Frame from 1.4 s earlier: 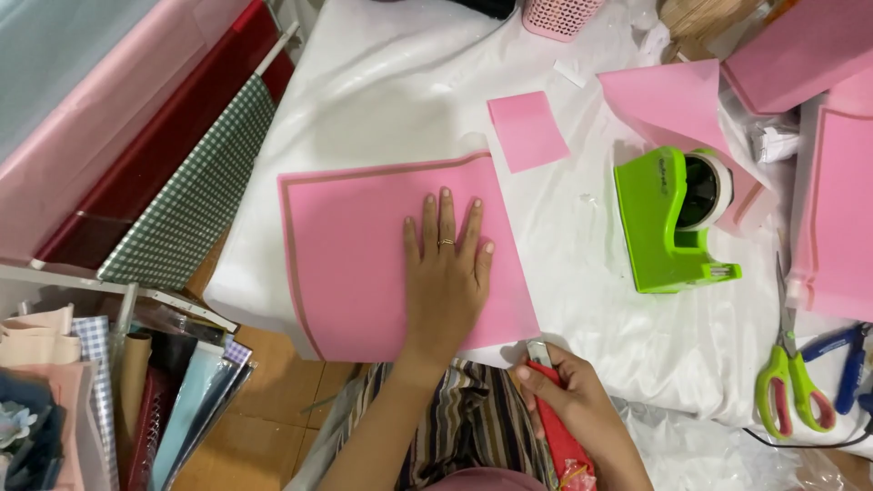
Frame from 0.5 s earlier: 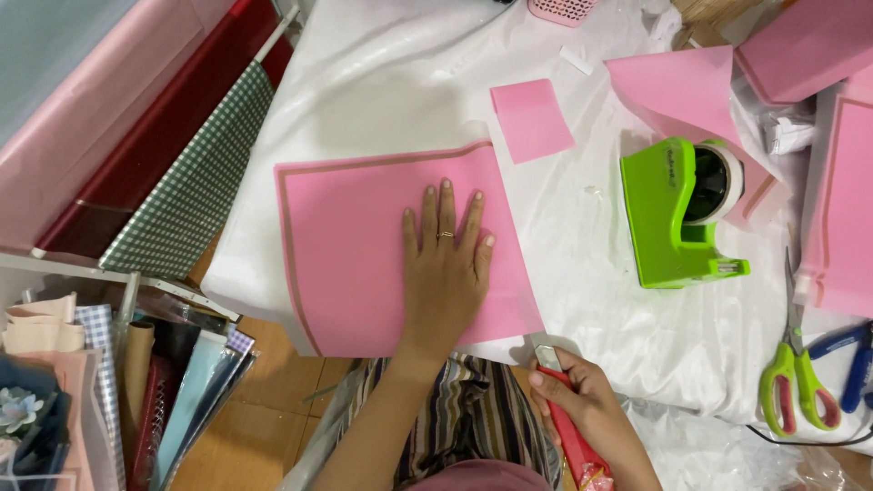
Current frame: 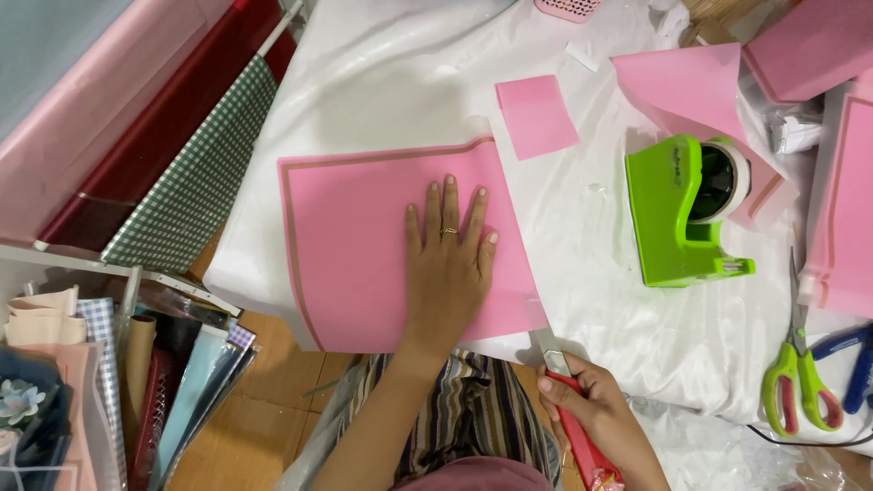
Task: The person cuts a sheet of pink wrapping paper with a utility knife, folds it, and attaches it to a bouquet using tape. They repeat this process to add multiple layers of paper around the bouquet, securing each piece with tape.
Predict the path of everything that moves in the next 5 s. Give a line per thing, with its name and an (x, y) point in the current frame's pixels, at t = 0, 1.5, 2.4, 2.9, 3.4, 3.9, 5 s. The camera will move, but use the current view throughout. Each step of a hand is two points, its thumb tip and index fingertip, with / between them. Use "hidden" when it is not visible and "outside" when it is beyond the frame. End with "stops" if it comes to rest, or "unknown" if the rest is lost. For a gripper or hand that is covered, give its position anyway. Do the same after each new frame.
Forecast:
red utility knife: (576, 420) (572, 383) (569, 361) (561, 348) (561, 342) (550, 304) (534, 240)
right hand: (536, 379)/(539, 390) (529, 345)/(541, 361) (523, 319)/(534, 330) (516, 301)/(523, 309) (529, 303)/(529, 308) (513, 267)/(514, 279) (498, 208)/(504, 219)

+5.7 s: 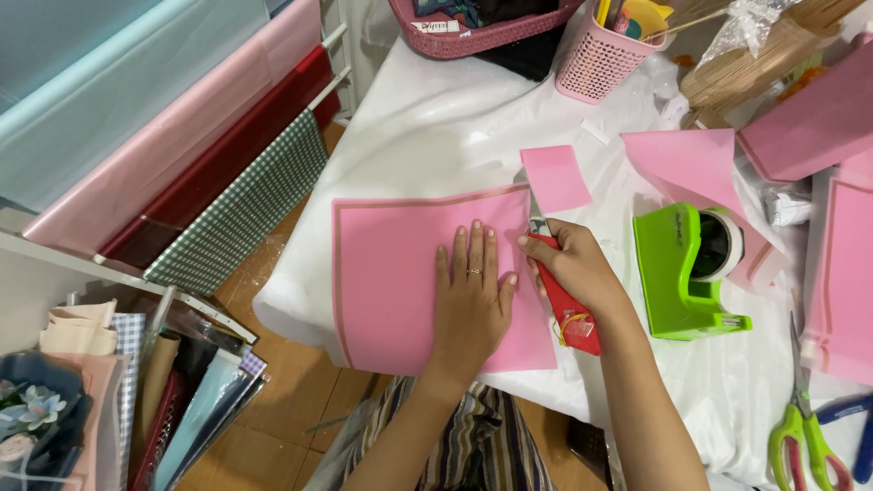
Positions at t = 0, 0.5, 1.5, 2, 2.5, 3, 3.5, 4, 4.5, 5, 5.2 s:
red utility knife: (551, 276) (554, 267) (630, 251) (670, 308) stops
pink wrapping paper sheet: (435, 284) (437, 281) (439, 277) (445, 280) (440, 292) (450, 283) (546, 268) (514, 272) (502, 276) (504, 271) (501, 268)
left hand: (515, 274)/(492, 231) (515, 272)/(493, 230) (517, 268)/(495, 228) (524, 269)/(503, 225) (466, 258)/(467, 213) (416, 246)/(430, 206) (434, 271)/(429, 232) (445, 281)/(451, 246) (456, 281)/(449, 247) stops
right hand: (520, 245)/(525, 256) (523, 234)/(526, 248) (593, 298)/(602, 272) (537, 346)/(548, 346) (489, 355)/(526, 303) (511, 323)/(500, 314) (616, 323)/(643, 273) (514, 355)/(495, 297) (485, 357)/(477, 306) (525, 276)/(549, 244) (500, 255)/(514, 224)

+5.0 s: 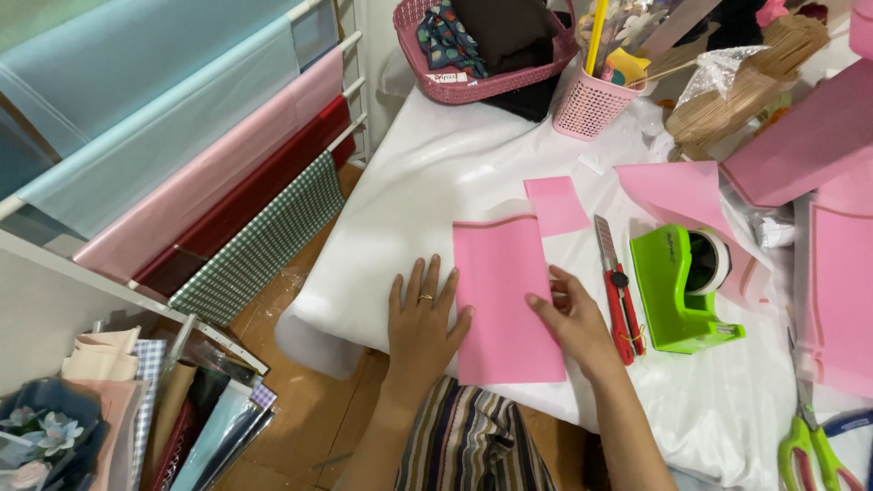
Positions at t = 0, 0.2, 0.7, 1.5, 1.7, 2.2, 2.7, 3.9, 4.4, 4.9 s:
red utility knife: (618, 289) (618, 289) (618, 289) (618, 289) (618, 289) (618, 289) (618, 289) (618, 289) (607, 267) (564, 453)
pink wrapping paper sheet: (506, 297) (504, 295) (545, 271) (542, 286) (536, 273) (492, 255) (476, 278) (476, 284) (480, 290) (474, 294)
left hand: (470, 307)/(456, 272) (468, 305)/(454, 271) (466, 273)/(487, 277) (450, 281)/(467, 296) (460, 287)/(469, 295) (450, 288)/(451, 295) (441, 314)/(423, 272) (488, 267)/(474, 233) (491, 266)/(477, 230) (499, 276)/(480, 236)
right hand: (526, 301)/(548, 272) (502, 281)/(514, 254) (533, 298)/(553, 261) (514, 313)/(527, 285) (502, 312)/(511, 287) (513, 301)/(522, 283) (502, 308)/(518, 273) (500, 303)/(516, 272) (595, 297)/(617, 265) (567, 480)/(551, 484)

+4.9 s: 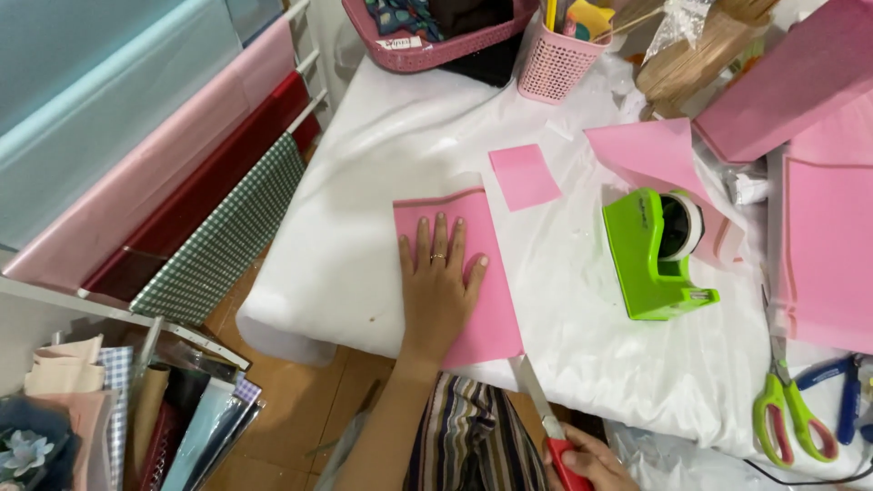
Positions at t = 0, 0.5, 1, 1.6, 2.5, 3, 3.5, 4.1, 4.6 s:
red utility knife: (558, 443) (544, 433) (544, 424) (555, 429) (549, 410) (548, 401) (550, 391) (528, 320) (689, 139)
right hand: (561, 455)/(546, 459) (532, 397)/(511, 402) (530, 383)/(514, 393) (545, 398)/(531, 412) (534, 378)/(524, 393) (534, 367)/(511, 369) (530, 352)/(528, 373) (510, 284)/(502, 303) (680, 105)/(680, 132)

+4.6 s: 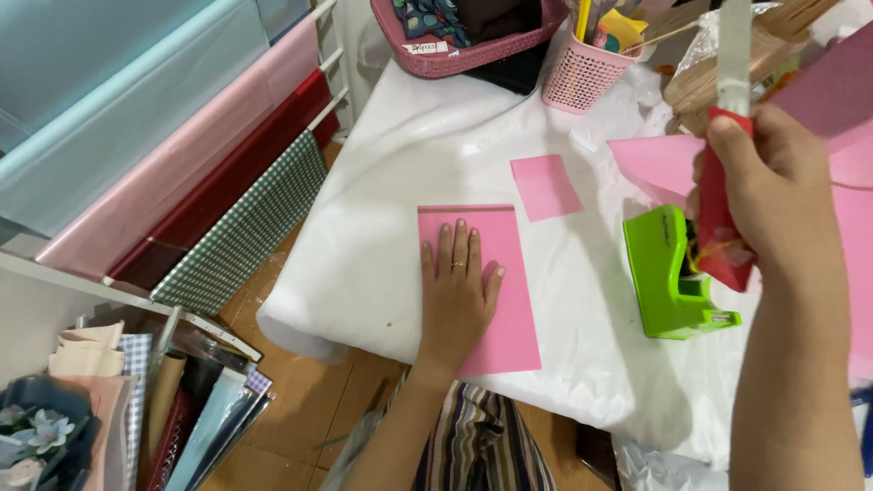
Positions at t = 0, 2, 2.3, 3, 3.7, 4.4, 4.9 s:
pink wrapping paper sheet: (479, 288) (501, 294) (501, 294) (501, 294) (505, 337) (516, 334) (861, 373)
pink paper-wrapped bouquet: (835, 89) outside outside (348, 68) (324, 209) (223, 261) (509, 224)
right hand: (717, 120)/(715, 148) (868, 36)/outside (740, 114)/(739, 83) (533, 287)/(508, 244) (462, 297)/(487, 226) (548, 272)/(538, 249) outside

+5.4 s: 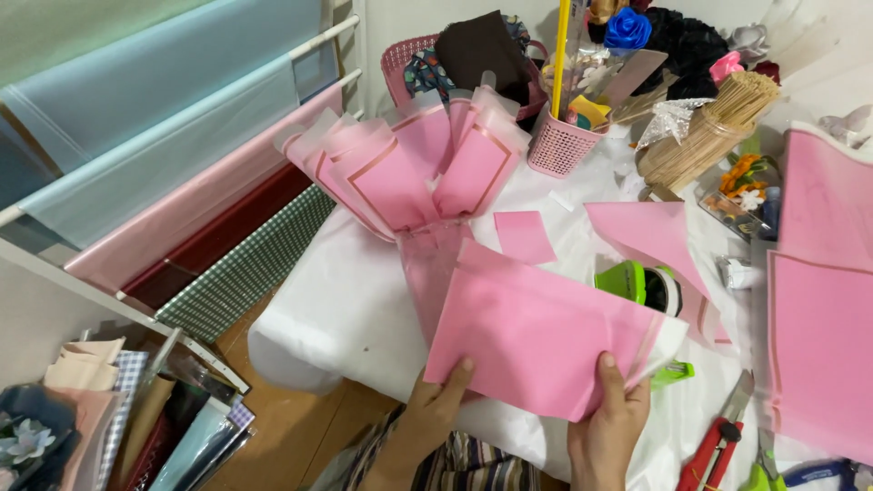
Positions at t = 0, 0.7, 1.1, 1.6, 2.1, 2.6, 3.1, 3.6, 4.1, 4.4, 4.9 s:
pink wrapping paper sheet: (543, 334) (509, 369) (531, 364) (569, 354) (530, 349) (515, 349) (445, 352) (558, 371) (580, 395) (572, 395) (534, 392)
pink wrapping paper piece: hidden hidden (418, 364) (363, 329) (371, 337) stops
pink wrapping paper piece: hidden hidden hidden hidden hidden hidden (568, 316) (601, 282) stops
left hand: (473, 361)/(482, 335) (458, 350)/(460, 359) (399, 327)/(411, 326) (309, 276)/(319, 284) (478, 343)/(491, 320) (477, 346)/(439, 364) (394, 329)/(397, 302) (534, 365)/(559, 338) (567, 372)/(555, 372) (562, 374)/(555, 365) (538, 315)/(533, 317)
right hand: (608, 357)/(620, 340) (567, 394)/(569, 365) (579, 362)/(578, 361) (609, 359)/(613, 341) (579, 360)/(574, 338) (575, 344)/(563, 323) (612, 310)/(643, 269) (585, 419)/(632, 332) (586, 401)/(608, 350) (583, 395)/(597, 355) (535, 419)/(527, 390)

